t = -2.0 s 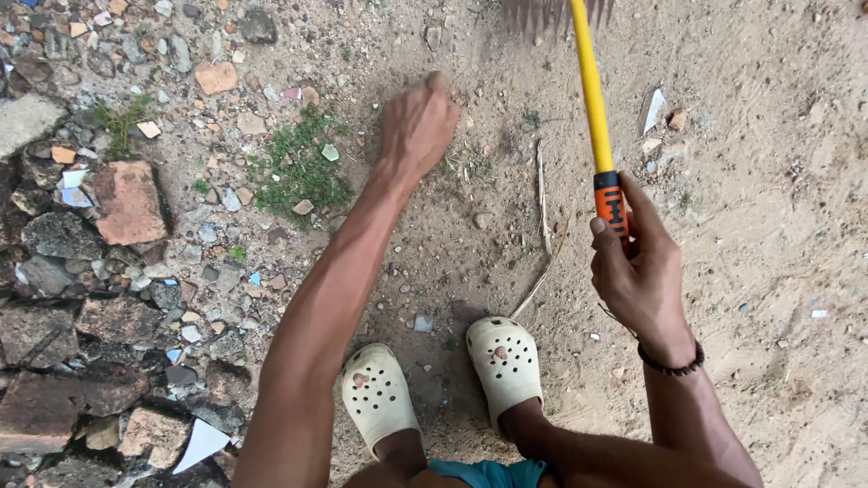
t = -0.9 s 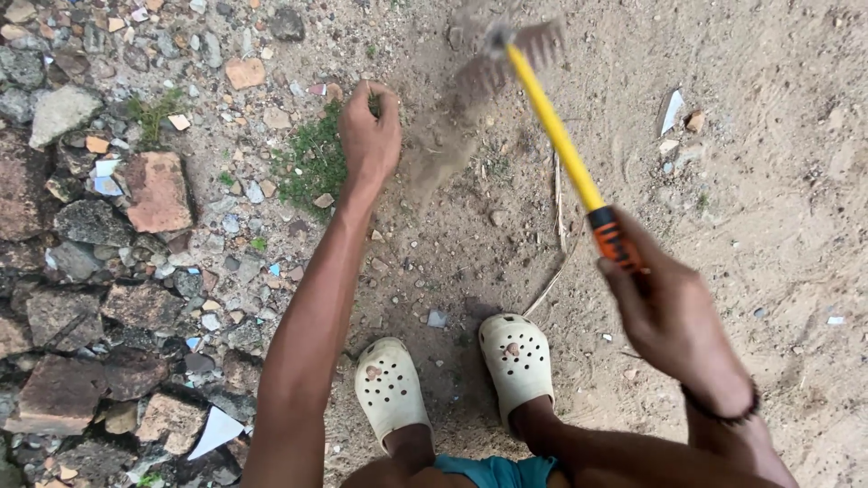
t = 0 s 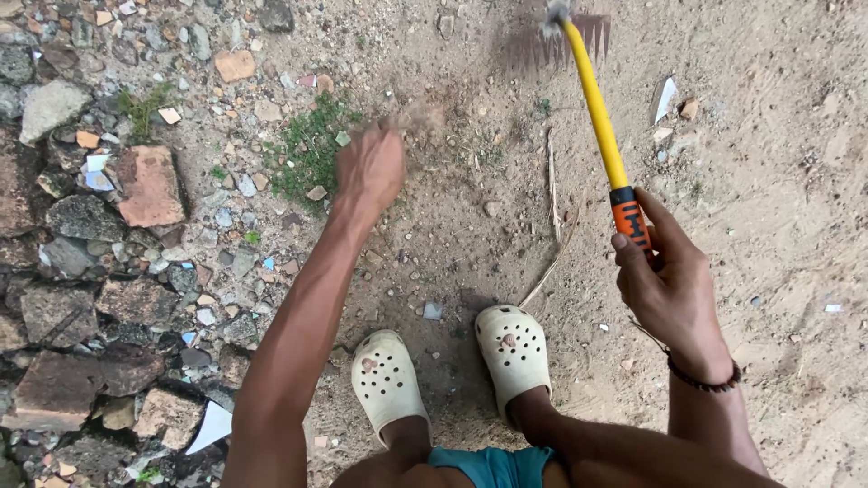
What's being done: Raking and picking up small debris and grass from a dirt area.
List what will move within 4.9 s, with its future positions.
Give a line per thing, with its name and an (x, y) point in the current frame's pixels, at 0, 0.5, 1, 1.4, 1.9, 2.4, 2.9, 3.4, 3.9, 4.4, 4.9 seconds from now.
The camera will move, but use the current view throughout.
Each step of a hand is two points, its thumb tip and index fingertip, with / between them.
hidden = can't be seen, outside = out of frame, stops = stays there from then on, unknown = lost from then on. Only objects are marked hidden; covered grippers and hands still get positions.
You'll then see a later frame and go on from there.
yellow-handled hand rake: (597, 111) (571, 114) (557, 171) (594, 181) (679, 182) (654, 177) (594, 185) (616, 204) (567, 196) stops
handful of pulled grass: hidden hidden hidden (412, 134) (406, 149) (401, 164) (396, 178) hidden hidden hidden hidden
left hand: (378, 139)/(378, 128) (414, 130)/(423, 102) (415, 135)/(415, 100) (434, 130)/(423, 114) (481, 173)/(498, 147) (470, 188)/(461, 186) (401, 185)/(405, 174) (468, 181)/(482, 165) (450, 195)/(443, 175) (422, 178)/(422, 173) (438, 174)/(441, 171)
right hand: (616, 243)/(634, 193) (597, 251)/(616, 195) (610, 298)/(616, 250) (627, 320)/(641, 269) (666, 312)/(693, 267) (645, 309)/(671, 263) (606, 333)/(627, 285) (623, 335)/(645, 289) (598, 333)/(617, 284) (592, 331)/(611, 283) (592, 333)/(608, 287)

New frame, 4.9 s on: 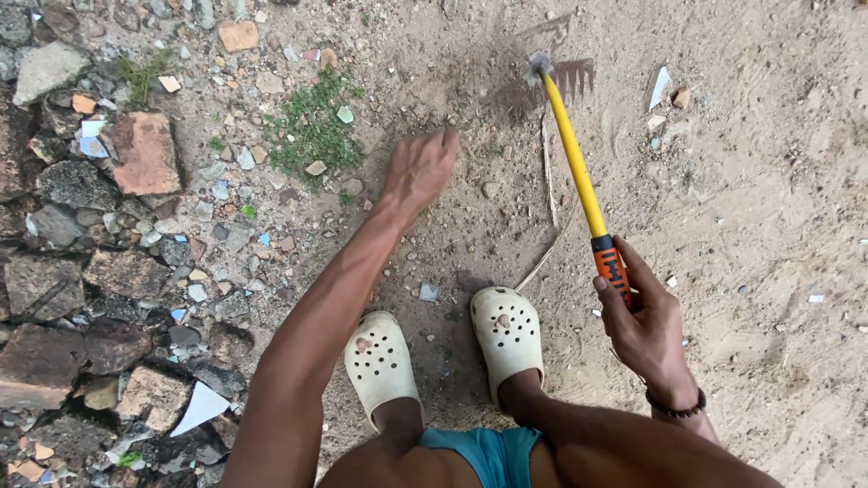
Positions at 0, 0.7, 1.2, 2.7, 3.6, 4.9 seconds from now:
yellow-handled hand rake: (572, 152) (540, 139) (551, 138) (340, 91) (371, 137) (470, 99)
handful of pulled grass: hidden (415, 158) hidden (302, 153) (275, 138) (319, 109)
left hand: (444, 138)/(447, 137) (418, 147)/(418, 154) (449, 149)/(439, 135) (312, 140)/(306, 142) (283, 123)/(281, 125) (352, 134)/(336, 118)
right hand: (599, 285)/(615, 240) (581, 276)/(593, 230) (579, 274)/(596, 229) (423, 199)/(420, 146) (454, 236)/(440, 190) (532, 231)/(536, 174)

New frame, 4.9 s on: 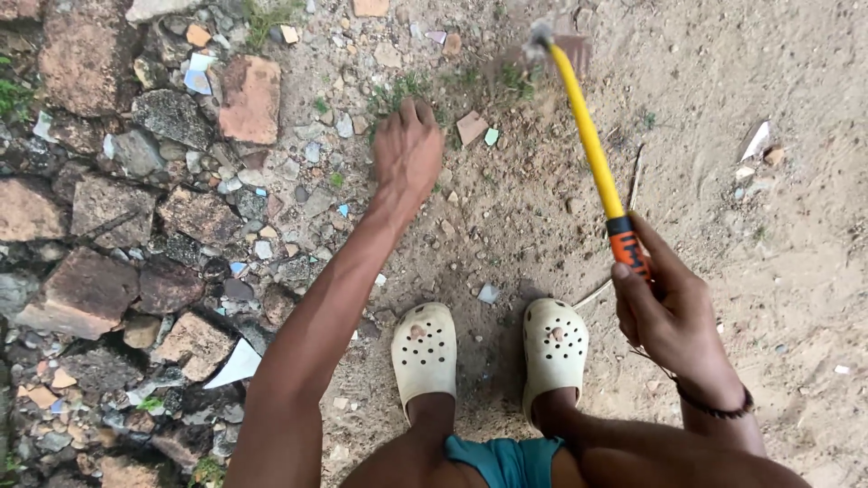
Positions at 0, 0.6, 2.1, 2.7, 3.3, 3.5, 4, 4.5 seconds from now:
yellow-handled hand rake: (587, 131) (567, 135) (493, 171) (634, 180) (470, 116) (510, 104) (444, 164) (461, 126)
handful of pulled grass: (404, 98) (402, 109) (333, 141) (412, 113) (382, 140) (354, 163) (307, 125) (290, 130)
left hand: (428, 130)/(417, 111) (417, 129)/(398, 126) (344, 139)/(343, 126) (448, 146)/(423, 107) (399, 153)/(403, 150) (358, 143)/(361, 151) (326, 119)/(334, 123) (319, 126)/(317, 115)
right hand: (619, 273)/(630, 218) (595, 266)/(607, 215) (558, 295)/(559, 238) (694, 345)/(692, 279) (523, 237)/(518, 192) (549, 238)/(564, 178) (508, 270)/(499, 223) (511, 247)/(515, 193)

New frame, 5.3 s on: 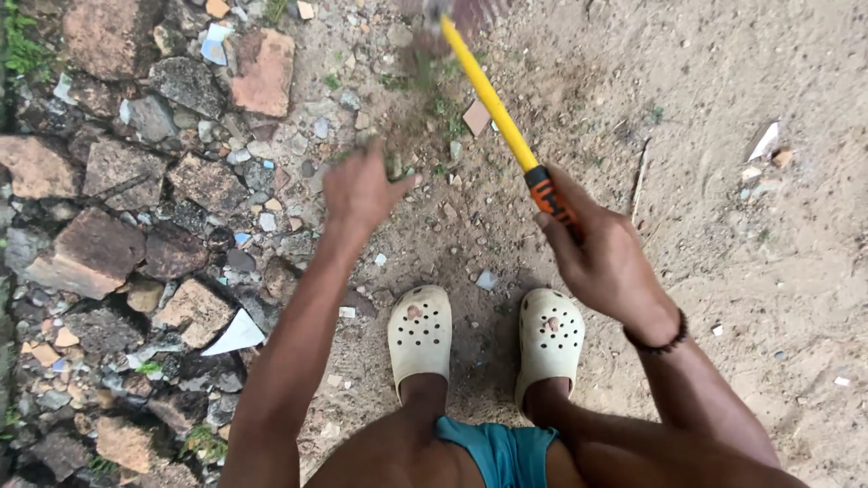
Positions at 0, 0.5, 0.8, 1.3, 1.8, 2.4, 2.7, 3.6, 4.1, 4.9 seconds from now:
yellow-handled hand rake: (490, 98) (495, 112) (495, 136) (548, 81) (507, 77) (552, 77) (577, 75) (567, 82) (590, 74) (600, 75)
handful of pulled grass: (395, 163) (356, 182) (309, 135) (402, 76) (366, 98) (390, 88) (424, 74) (439, 99) hidden hidden
left hand: (416, 185)/(372, 150) (369, 186)/(370, 184) (332, 127)/(329, 128) (379, 95)/(412, 54) (378, 96)/(375, 87) (402, 94)/(399, 74) (436, 96)/(422, 82) (443, 104)/(435, 102) (448, 83)/(479, 45) (454, 83)/(479, 58)
right hand: (543, 222)/(552, 169) (572, 245)/(574, 190) (574, 256)/(567, 205) (585, 214)/(601, 159) (540, 206)/(545, 156) (586, 221)/(602, 164) (598, 209)/(618, 155) (590, 204)/(605, 155) (603, 199)/(619, 153) (607, 195)/(626, 149)

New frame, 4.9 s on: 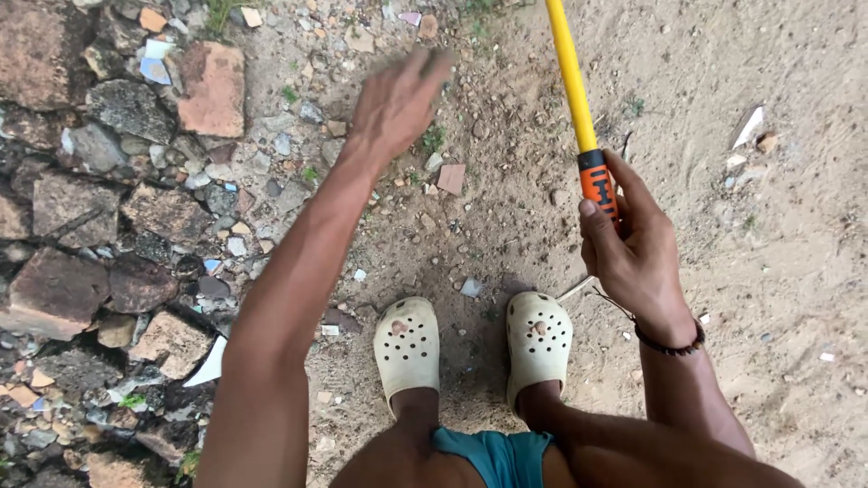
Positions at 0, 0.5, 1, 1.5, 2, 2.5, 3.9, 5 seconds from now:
yellow-handled hand rake: (571, 75) (568, 80) (562, 79) (557, 87) (562, 83) (557, 86) (564, 90) (489, 106)
handful of pulled grass: hidden hidden hidden (418, 105) (363, 98) (383, 66) (344, 58) (366, 64)
left hand: (419, 81)/(443, 53) (408, 65)/(418, 52) (443, 97)/(429, 73) (432, 124)/(414, 98) (380, 94)/(378, 98) (387, 76)/(380, 45) (359, 49)/(355, 57) (396, 61)/(392, 76)
right hand: (584, 206)/(603, 153) (584, 209)/(600, 161) (578, 208)/(595, 157) (573, 217)/(589, 168) (579, 220)/(597, 169) (575, 221)/(592, 171) (578, 221)/(595, 172) (538, 266)/(539, 211)

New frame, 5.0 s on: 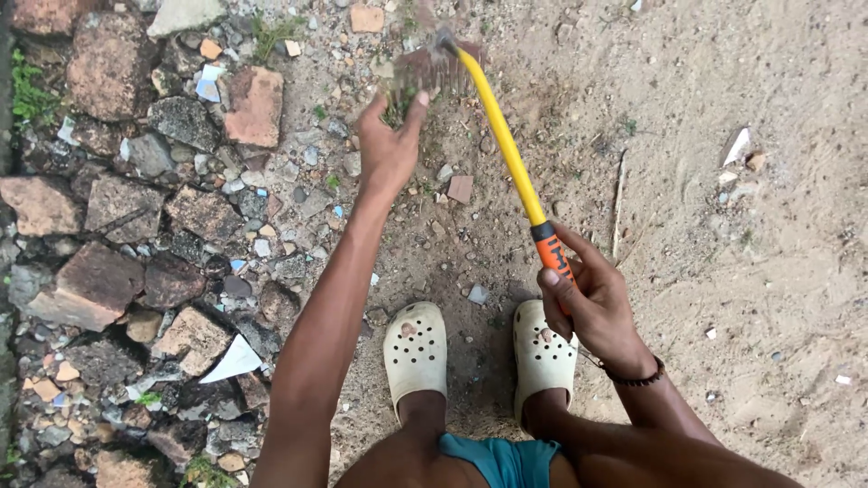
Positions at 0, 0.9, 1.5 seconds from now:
yellow-handled hand rake: (505, 136) (550, 130) (565, 148)
handful of pulled grass: (400, 102) (425, 122) (400, 125)
left hand: (425, 101)/(421, 113) (446, 141)/(447, 131) (450, 207)/(451, 198)
right hand: (548, 275)/(549, 227) (588, 267)/(579, 221) (572, 247)/(608, 221)

